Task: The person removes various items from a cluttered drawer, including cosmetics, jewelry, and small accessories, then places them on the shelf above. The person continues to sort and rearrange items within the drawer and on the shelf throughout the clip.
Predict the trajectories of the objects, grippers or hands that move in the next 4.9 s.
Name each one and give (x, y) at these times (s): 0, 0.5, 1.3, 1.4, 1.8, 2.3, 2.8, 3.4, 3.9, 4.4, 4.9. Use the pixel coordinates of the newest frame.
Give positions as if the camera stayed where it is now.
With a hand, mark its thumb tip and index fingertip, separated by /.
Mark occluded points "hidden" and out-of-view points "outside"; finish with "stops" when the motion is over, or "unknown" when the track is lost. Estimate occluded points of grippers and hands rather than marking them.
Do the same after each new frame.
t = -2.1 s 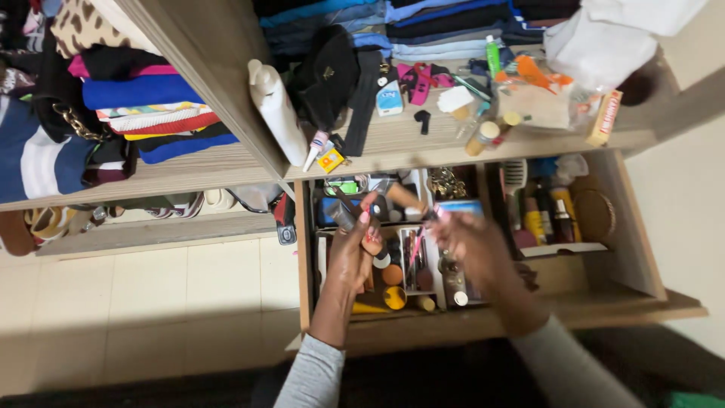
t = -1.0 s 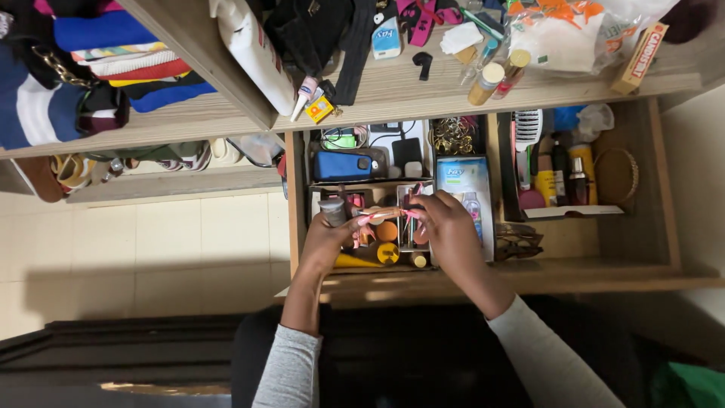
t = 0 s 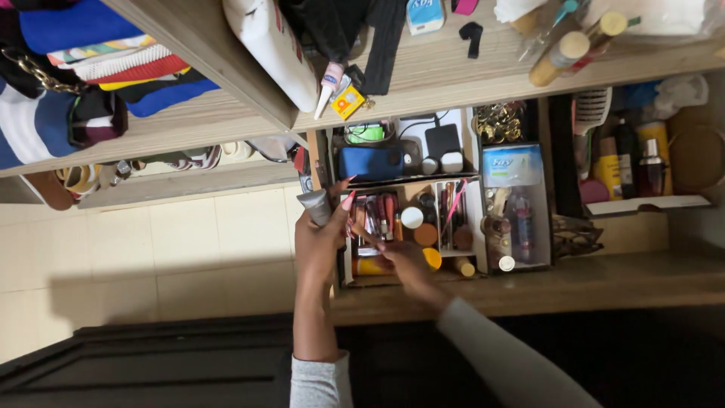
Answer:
slim tan concealer tube: (367, 236) (360, 215) (363, 218) stops
grey and tan foundation tube: (318, 210) (315, 210) (316, 211) (318, 209) (321, 207) (390, 231) (385, 214) (376, 217) (418, 219) (416, 210) (415, 213)
thin silver makeup pencil: hidden hidden hidden hidden hidden (426, 219) (474, 214) (443, 215) hidden hidden hidden
left hand: (351, 205)/(345, 188) (349, 201)/(342, 183) (349, 203)/(342, 185) (350, 202)/(344, 184) (354, 201)/(347, 181) (424, 239)/(426, 224) (400, 205)/(400, 205) (388, 218)/(380, 211) (415, 218)/(399, 205) (389, 205)/(386, 176) (398, 209)/(397, 182)
right hand: (378, 246)/(380, 248) (365, 232)/(369, 231) (345, 235)/(350, 224) (350, 235)/(354, 222) (427, 214)/(426, 202) (453, 227)/(448, 208) (474, 209)/(475, 203) (444, 229)/(443, 216) (444, 242)/(436, 213) (448, 224)/(443, 204) (451, 221)/(439, 212)

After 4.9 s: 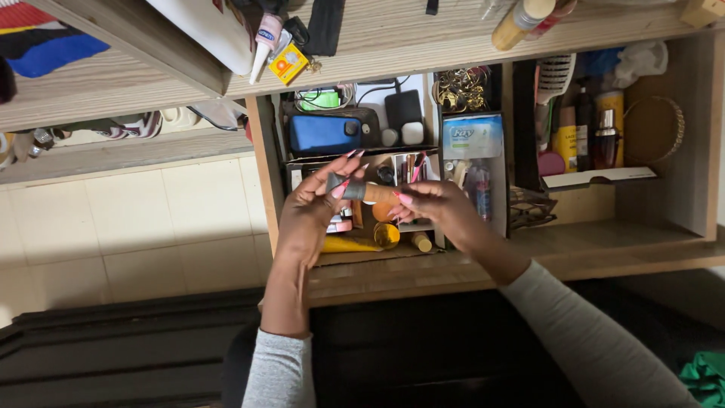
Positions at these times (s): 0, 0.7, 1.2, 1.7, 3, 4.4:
grey and tan foundation tube: (365, 192) (371, 192) (380, 217) (402, 238) hidden hidden
left hand: (344, 188)/(344, 157) (343, 186)/(348, 170) (383, 219)/(388, 207) (409, 247)/(413, 240) (320, 197)/(317, 190) (321, 200)/(323, 202)
right hand: (403, 200)/(392, 190) (415, 194)/(410, 188) (433, 228)/(442, 228) (416, 241)/(422, 216) (410, 204)/(410, 186) (413, 193)/(402, 185)

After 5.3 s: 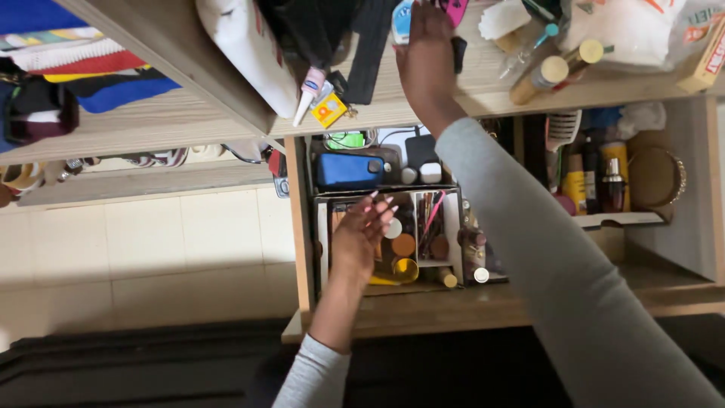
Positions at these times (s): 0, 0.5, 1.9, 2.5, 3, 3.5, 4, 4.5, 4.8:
blue and white pocket tissue pack: (403, 22) (403, 50) (453, 198) (449, 204) (462, 223) (518, 232) (530, 191) (507, 180) (506, 173)
left hand: (364, 209)/(372, 198) (364, 206)/(375, 192) (394, 206)/(390, 193) (397, 209)/(384, 214) (418, 219)/(416, 213) (442, 235)/(434, 223) (452, 199)/(443, 195) (462, 190)/(460, 192) (460, 196)/(464, 189)
right hand: (395, 47)/(416, 3) (427, 71)/(423, 48) (458, 211)/(463, 193) (452, 212)/(463, 192) (463, 219)/(472, 207) (557, 196)/(553, 183) (532, 209)/(526, 179) (541, 189)/(535, 170) (552, 184)/(544, 166)

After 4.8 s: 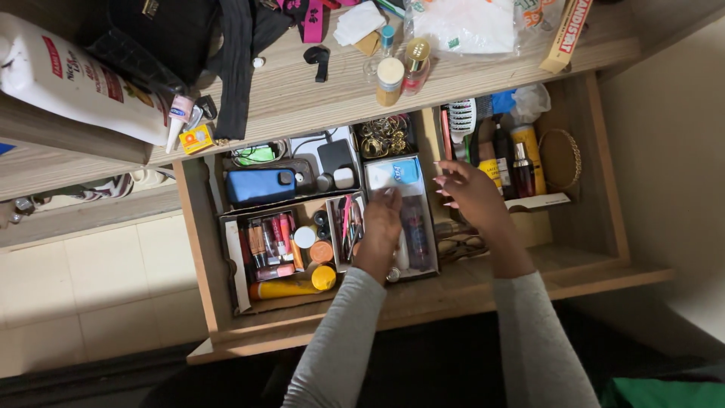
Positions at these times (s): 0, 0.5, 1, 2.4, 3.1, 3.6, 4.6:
beige bottle with cream cap: (389, 82) (389, 82) (389, 82) (412, 147) (429, 135) stops
long black fabric band: (234, 75) (234, 75) (234, 75) (234, 75) outside (236, 45) (231, 5)
left hand: (386, 197)/(391, 189) (393, 196)/(391, 192) (389, 198)/(392, 204) (313, 104)/(323, 99) (271, 52)/(250, 18) (212, 26)/outside (248, 52)/(244, 29)
right hand: (441, 181)/(439, 162) (450, 167)/(443, 155) (467, 153)/(470, 140) (430, 162)/(428, 142) (449, 157)/(441, 133) (447, 155)/(439, 133) (433, 169)/(432, 134)

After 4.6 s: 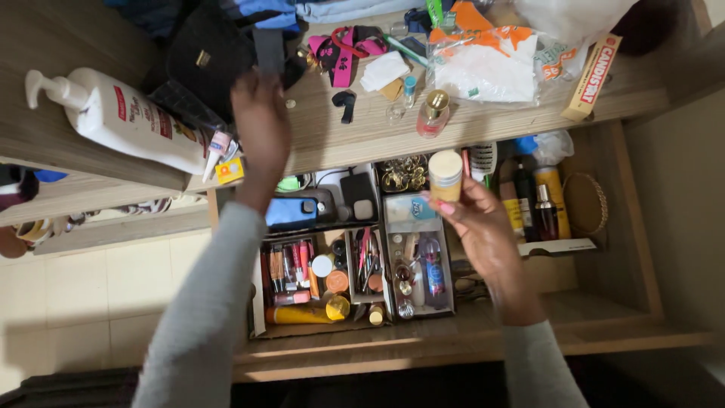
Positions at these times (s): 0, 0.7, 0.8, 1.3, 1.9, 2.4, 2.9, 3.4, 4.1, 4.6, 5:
beige bottle with cream cap: (445, 178) (423, 215) (422, 212) (423, 216) (401, 230) (401, 228) (396, 219) (373, 209) (364, 205) (387, 235) (386, 227)
long black fabric band: (270, 57) (260, 105) stops
left hand: (281, 94)/(280, 75) (421, 225)/(441, 205) (434, 220)/(453, 204) (436, 228)/(439, 200) (422, 247)/(441, 229) (433, 233)/(425, 231) (421, 202)/(423, 193) (362, 165)/(378, 191) (388, 191)/(383, 189) (405, 241)/(424, 216) (416, 231)/(405, 228)
right hand: (445, 208)/(446, 174) (402, 245)/(406, 215) (402, 245)/(405, 211) (407, 241)/(409, 208) (386, 261)/(383, 236) (388, 260)/(389, 231) (397, 243)/(396, 226) (398, 239)/(405, 199) (399, 245)/(397, 200) (379, 272)/(375, 258) (380, 258)/(379, 220)

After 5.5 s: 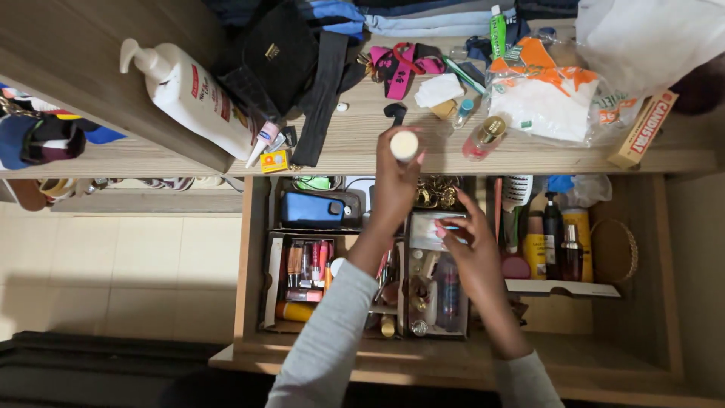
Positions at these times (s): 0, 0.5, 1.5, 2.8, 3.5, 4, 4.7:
beige bottle with cream cap: (403, 151) (425, 134) stops
gold jewelry piece: (366, 65) (366, 65) (366, 89) (433, 210) (425, 199) hidden hidden
left hand: (431, 158)/(412, 134) (433, 147)/(411, 103) (364, 95)/(361, 91) (428, 205)/(426, 192) (419, 198)/(422, 192) (420, 191)/(415, 191) (427, 155)/(407, 123)
right hand: (442, 234)/(463, 193) (452, 232)/(462, 199) (455, 230)/(460, 201) (494, 215)/(494, 190) (490, 222)/(489, 201) (503, 222)/(501, 203) (517, 205)/(498, 191)

